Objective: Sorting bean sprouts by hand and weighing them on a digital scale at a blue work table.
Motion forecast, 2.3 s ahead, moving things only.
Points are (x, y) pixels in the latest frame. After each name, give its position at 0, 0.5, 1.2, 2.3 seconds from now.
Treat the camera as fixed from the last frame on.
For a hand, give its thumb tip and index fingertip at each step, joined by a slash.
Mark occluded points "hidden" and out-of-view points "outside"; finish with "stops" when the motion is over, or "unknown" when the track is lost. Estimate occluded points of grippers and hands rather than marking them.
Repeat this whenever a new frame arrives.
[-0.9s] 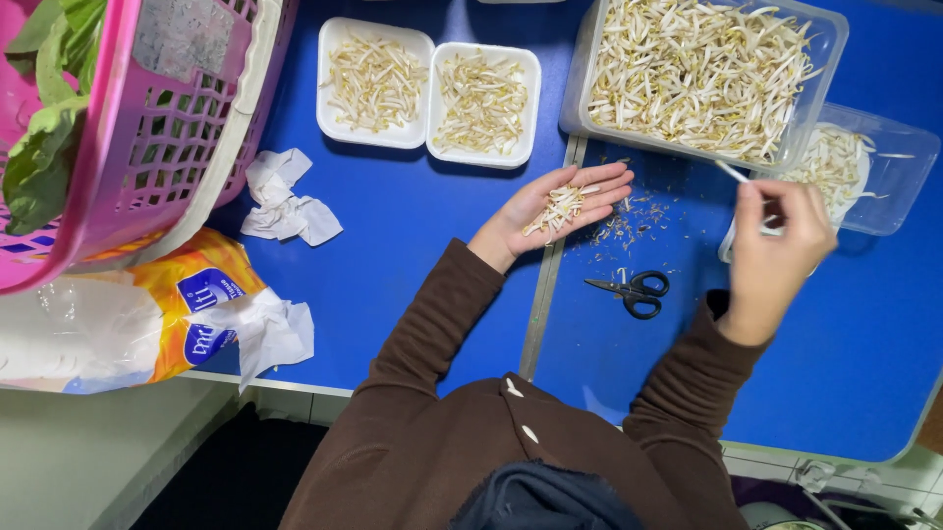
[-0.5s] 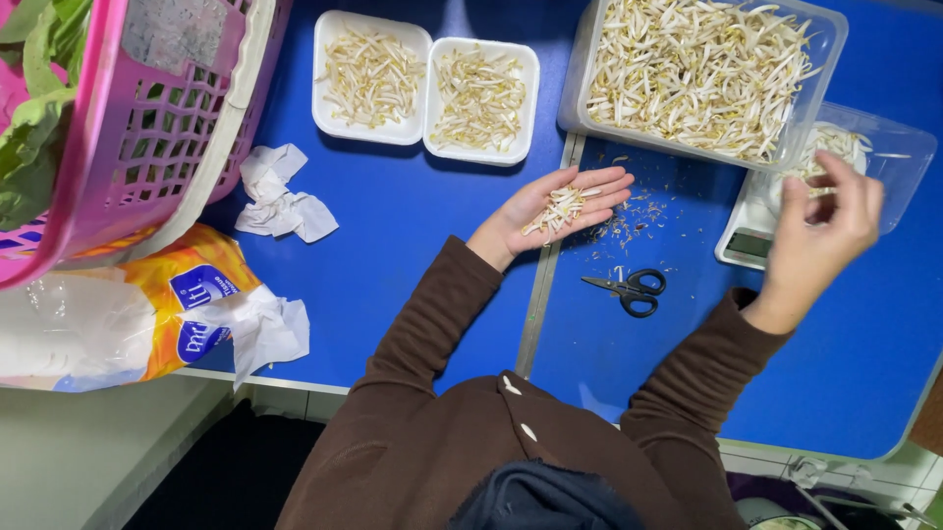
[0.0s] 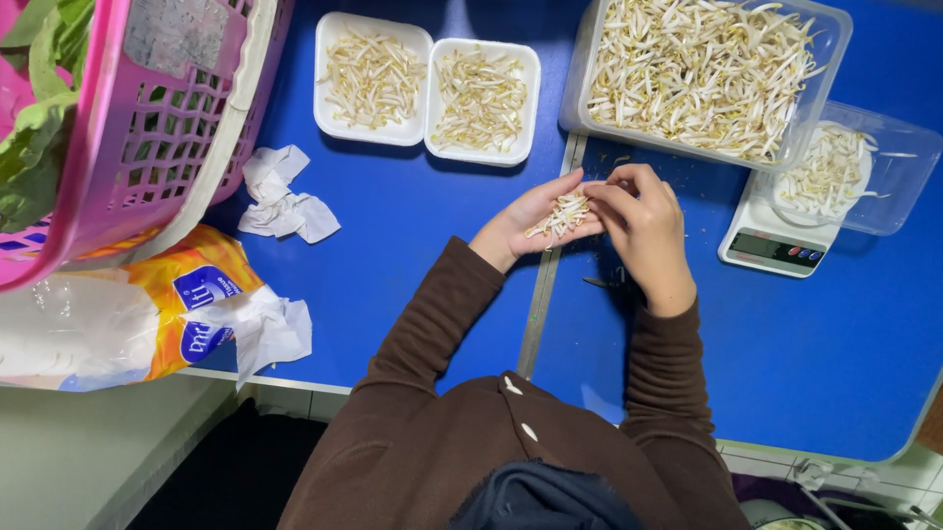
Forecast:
single white bean sprout: (592, 184) (621, 188) (643, 205) (853, 193)
right hand: (592, 197)/(590, 189) (642, 190)/(641, 191) (646, 205)/(653, 209) (828, 169)/(827, 185)

